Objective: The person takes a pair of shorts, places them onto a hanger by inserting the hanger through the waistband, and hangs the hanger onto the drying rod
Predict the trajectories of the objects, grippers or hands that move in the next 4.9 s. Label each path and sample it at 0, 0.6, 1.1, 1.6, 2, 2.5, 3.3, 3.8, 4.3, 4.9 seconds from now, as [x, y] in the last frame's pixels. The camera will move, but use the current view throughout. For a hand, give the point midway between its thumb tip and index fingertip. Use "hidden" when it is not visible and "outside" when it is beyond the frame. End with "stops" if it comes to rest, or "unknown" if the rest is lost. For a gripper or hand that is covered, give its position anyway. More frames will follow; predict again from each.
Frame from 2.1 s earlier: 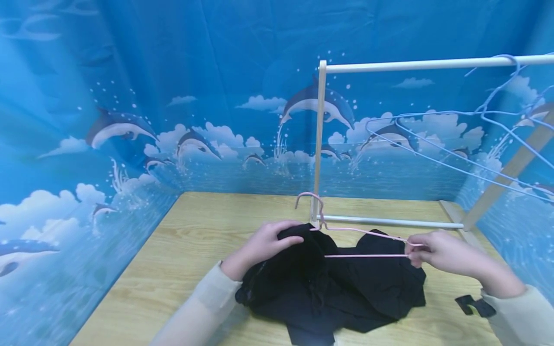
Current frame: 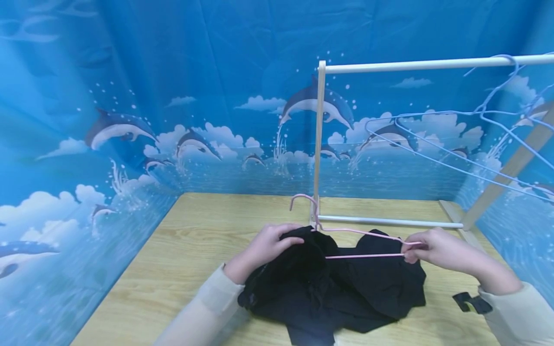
pink hanger: [319, 229] [317, 229] [314, 228] [309, 224] [305, 221] stops
left hand: [305, 235] [303, 235] [300, 235] [295, 232] [291, 230] stops
right hand: [404, 258] [396, 253] [396, 230] [420, 227] [425, 235] [409, 259] [386, 297] [377, 304] stops

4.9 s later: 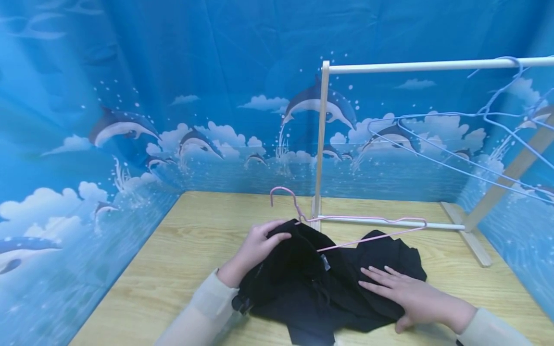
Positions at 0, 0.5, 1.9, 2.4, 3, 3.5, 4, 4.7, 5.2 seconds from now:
right hand: [377, 309] [378, 307] [384, 291] [390, 275] [394, 262] [402, 252] [408, 246] [417, 240] [426, 234]

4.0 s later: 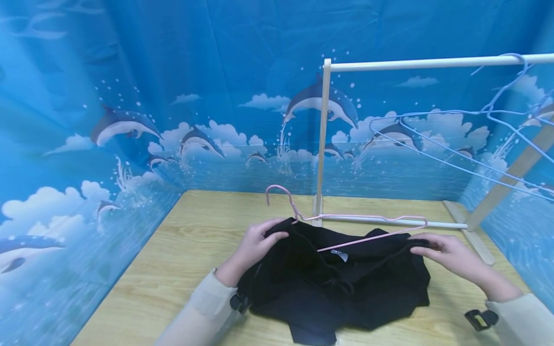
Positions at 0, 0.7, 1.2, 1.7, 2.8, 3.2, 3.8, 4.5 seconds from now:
pink hanger: [299, 217] [301, 219] [301, 219] [300, 217] [302, 219] [304, 219] [310, 221] [311, 220]
left hand: [287, 228] [289, 230] [289, 230] [289, 228] [291, 229] [292, 228] [297, 230] [299, 229]
right hand: [410, 245] [419, 239] [429, 233] [433, 231] [436, 218] [435, 216] [425, 213] [406, 222]

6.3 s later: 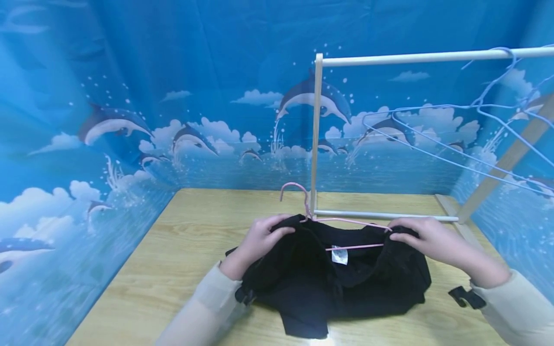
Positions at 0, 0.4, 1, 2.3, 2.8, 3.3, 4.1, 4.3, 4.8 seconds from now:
black shorts: [331, 276] [330, 275] [331, 275] [331, 270] [332, 268] [334, 266] stops
pink hanger: [309, 217] [308, 218] [309, 216] [320, 204] [325, 199] [330, 195] [340, 187] [331, 189] [326, 189]
left hand: [294, 224] [295, 225] [293, 224] [278, 214] [272, 213] [268, 213] [260, 218] stops
right hand: [388, 235] [388, 233] [389, 229] [400, 219] [405, 216] [411, 211] [421, 203] [417, 202] [412, 203]

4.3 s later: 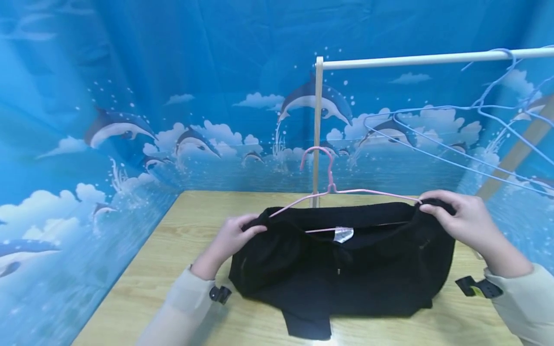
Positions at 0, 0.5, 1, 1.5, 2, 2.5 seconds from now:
black shorts: [338, 266] [336, 265] [336, 264] [340, 263] [346, 259] [353, 253]
pink hanger: [332, 190] [327, 190] [331, 189] [335, 185] [344, 180] [360, 168]
left hand: [265, 223] [263, 221] [262, 218] [266, 216] [269, 212] [257, 208]
right hand: [418, 202] [413, 204] [421, 205] [423, 206] [434, 201] [451, 196]

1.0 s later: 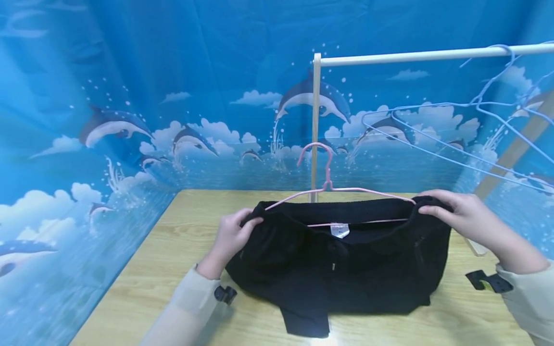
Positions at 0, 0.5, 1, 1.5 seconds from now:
black shorts: [335, 262] [339, 262] [344, 258] [351, 252]
pink hanger: [329, 187] [333, 184] [342, 178] [359, 166]
left hand: [260, 217] [264, 215] [267, 211] [255, 207]
right hand: [419, 203] [421, 204] [432, 199] [449, 193]

